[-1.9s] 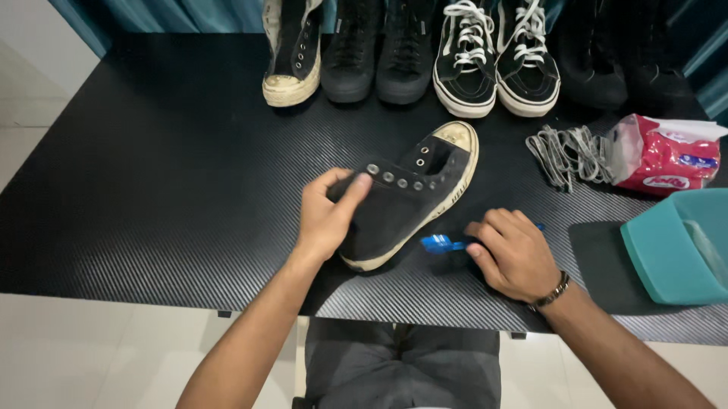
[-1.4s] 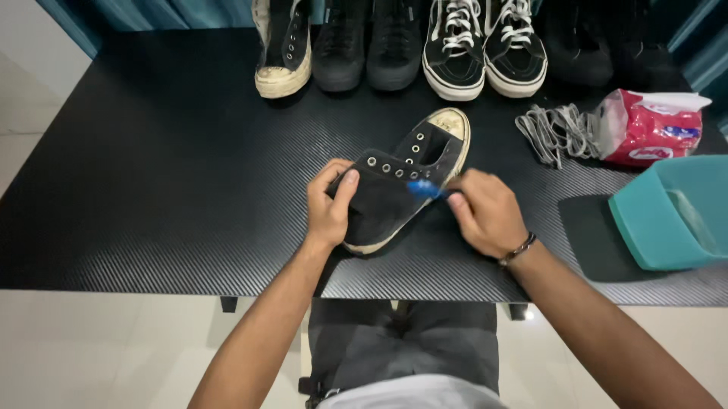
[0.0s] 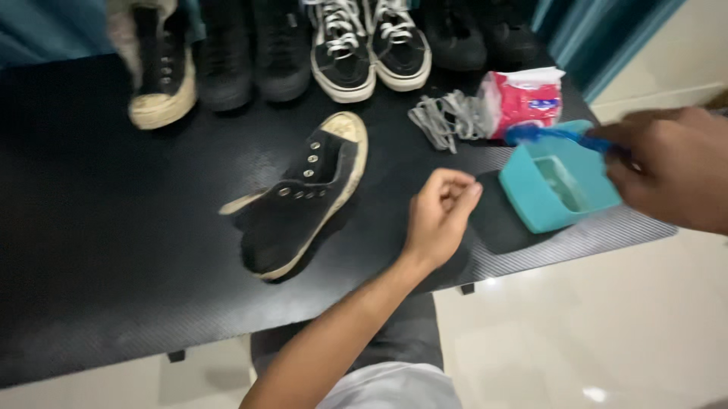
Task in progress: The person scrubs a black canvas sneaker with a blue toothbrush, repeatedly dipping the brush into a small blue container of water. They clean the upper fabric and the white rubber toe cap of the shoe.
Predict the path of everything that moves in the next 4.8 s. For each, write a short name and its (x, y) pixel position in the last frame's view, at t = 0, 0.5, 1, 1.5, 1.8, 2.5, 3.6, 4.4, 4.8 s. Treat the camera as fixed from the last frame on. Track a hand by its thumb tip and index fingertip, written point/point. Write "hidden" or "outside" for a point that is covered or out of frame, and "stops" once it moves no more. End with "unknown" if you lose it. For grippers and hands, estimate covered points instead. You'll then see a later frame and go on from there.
blue toothbrush: (580, 139) (598, 180) (566, 171) (538, 190) (555, 173) (558, 187) (560, 194) (558, 199) (561, 203)
left hand: (477, 195)/(473, 192) (535, 164)/(531, 158) (522, 159)/(529, 153) (525, 156)/(526, 151) (526, 156)/(525, 151) (526, 157)/(524, 152) (529, 156)/(526, 152) (535, 156)/(530, 153) (537, 155)/(533, 154)
right hand: (615, 165)/(594, 144) (633, 200)/(632, 210) (601, 196)/(603, 214) (558, 212)/(568, 212) (583, 200)/(589, 203) (582, 209)/(592, 206) (565, 196)/(598, 211) (569, 216)/(558, 202) (574, 219)/(554, 206)

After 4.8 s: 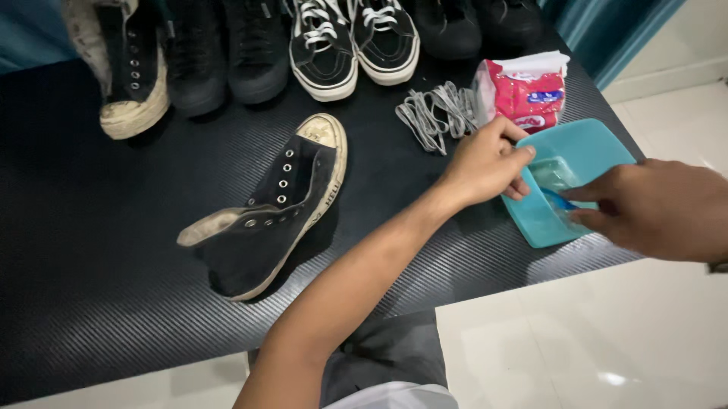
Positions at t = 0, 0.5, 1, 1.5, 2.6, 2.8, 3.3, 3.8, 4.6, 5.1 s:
black unlaced canvas high-top sneaker: (276, 212) (276, 212) (276, 212) (254, 215) (262, 212) (260, 211) (275, 204) (287, 200) (284, 201) (276, 202)
blue toothbrush: (563, 204) (622, 106) (401, 236) (314, 286) (320, 271) (320, 269) (283, 247) (291, 232) (272, 249) (263, 239)
left hand: (533, 156)/(529, 154) (414, 251)/(418, 209) (209, 257)/(229, 241) (188, 235)/(204, 222) (225, 236)/(216, 223) (225, 223)/(223, 229) (232, 206)/(233, 216) (242, 197)/(263, 193) (234, 195)/(256, 194) (208, 213)/(243, 198)
right hand: (576, 224)/(556, 207) (621, 172)/(618, 150) (424, 281)/(413, 263) (329, 324)/(328, 309) (326, 308)/(333, 283) (325, 307)/(331, 286) (294, 276)/(295, 257) (309, 262)/(304, 245) (295, 278)/(289, 264) (285, 270)/(283, 258)

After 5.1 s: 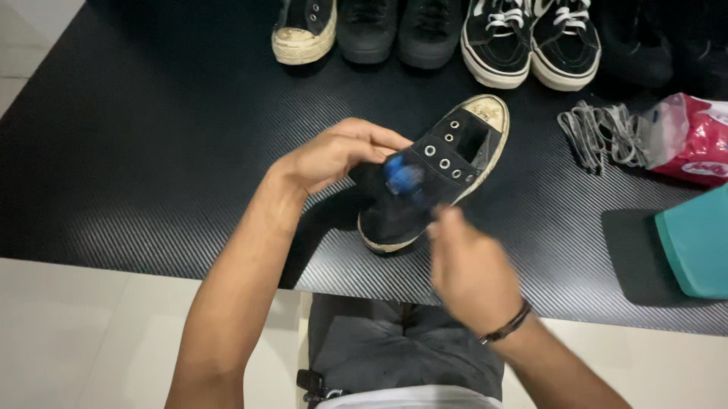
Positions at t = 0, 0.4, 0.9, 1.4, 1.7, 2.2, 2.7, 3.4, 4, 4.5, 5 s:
blue toothbrush: (423, 202) (416, 208) (439, 196) (429, 195) (439, 199) (420, 200) (412, 197) (427, 209) (421, 213) (441, 204) (422, 213)
left hand: (386, 160)/(418, 157) (379, 159)/(422, 149) (372, 169)/(412, 136) (380, 171)/(400, 167) (377, 166)/(400, 152) (380, 172)/(393, 133) (377, 173)/(385, 127) (381, 174)/(388, 127) (378, 169)/(381, 120) stops
right hand: (438, 238)/(435, 226) (431, 241)/(428, 229) (452, 230)/(447, 214) (441, 224)/(436, 214) (450, 231)/(446, 218) (427, 229)/(422, 224) (418, 230)/(416, 226) (437, 243)/(434, 241) (428, 249)/(424, 249) (448, 238)/(445, 232) (427, 251)/(426, 241)

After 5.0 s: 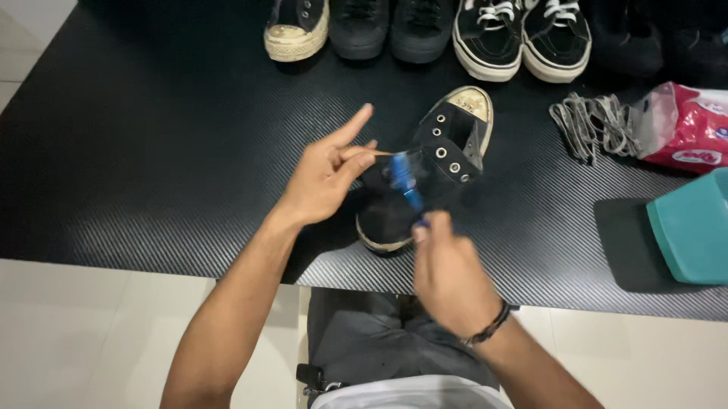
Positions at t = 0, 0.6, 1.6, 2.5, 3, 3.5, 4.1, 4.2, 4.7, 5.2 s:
blue toothbrush: (415, 203) (409, 221) (396, 214) (392, 213) (403, 234) (400, 214) (395, 192) (404, 218) (407, 229) (405, 227)
left hand: (373, 163)/(372, 111) (371, 158)/(384, 111) (357, 150)/(357, 121) (359, 146)/(361, 119) (395, 153)/(371, 171) (393, 159)/(396, 171) (372, 102)/(401, 182) (371, 101)/(387, 185) (369, 94)/(396, 199) (365, 89)/(402, 193)
right hand: (420, 241)/(420, 232) (417, 255)/(415, 254) (399, 248)/(402, 247) (393, 243)/(400, 257) (407, 272)/(408, 277) (409, 246)/(413, 245) (405, 229)/(404, 224) (408, 257)/(415, 251) (415, 268)/(421, 268) (411, 265)/(419, 266)

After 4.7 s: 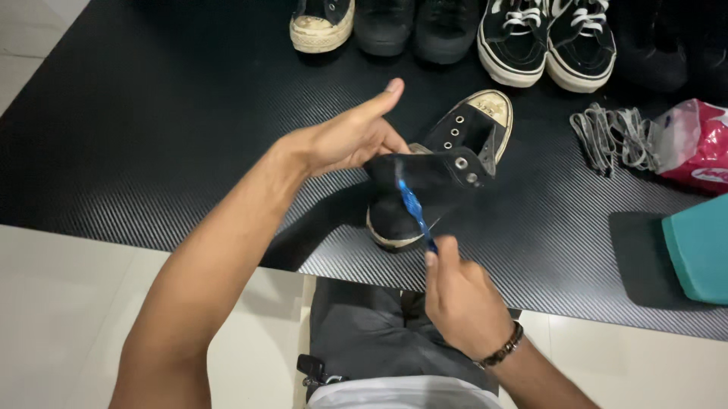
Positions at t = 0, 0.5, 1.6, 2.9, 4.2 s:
blue toothbrush: (423, 227) (421, 225) (414, 195) (407, 207) (426, 204)
left hand: (402, 89)/(418, 195) (398, 83)/(423, 190) (395, 75)/(427, 180) (387, 83)/(429, 178) (378, 192)/(414, 157)
right hand: (429, 266)/(434, 267) (425, 263)/(432, 265) (417, 227)/(424, 228) (412, 243)/(420, 243) (430, 240)/(433, 236)

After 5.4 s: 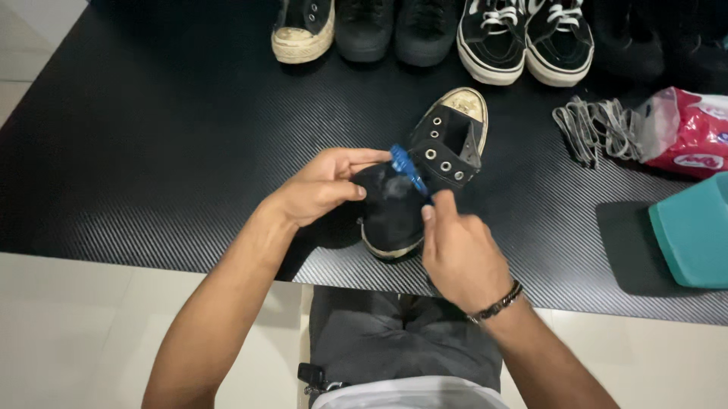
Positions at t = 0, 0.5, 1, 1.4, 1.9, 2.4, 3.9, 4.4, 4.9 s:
blue toothbrush: (421, 187) (413, 187) (406, 197) (394, 196) (405, 194) (404, 206) (407, 201) (436, 218) (398, 211)
left hand: (366, 202)/(394, 159) (367, 205)/(392, 153) (367, 203)/(391, 148) (367, 203)/(386, 148) (371, 204)/(389, 151) (373, 204)/(389, 149) (375, 204)/(389, 144) (376, 201)/(391, 134) (372, 199)/(382, 135)
right hand: (432, 218)/(433, 221) (422, 216)/(427, 222) (412, 230)/(421, 231) (404, 230)/(411, 228) (411, 227)/(420, 228) (417, 237)/(424, 242) (421, 227)/(427, 231) (452, 244)/(455, 241) (415, 235)/(429, 247)

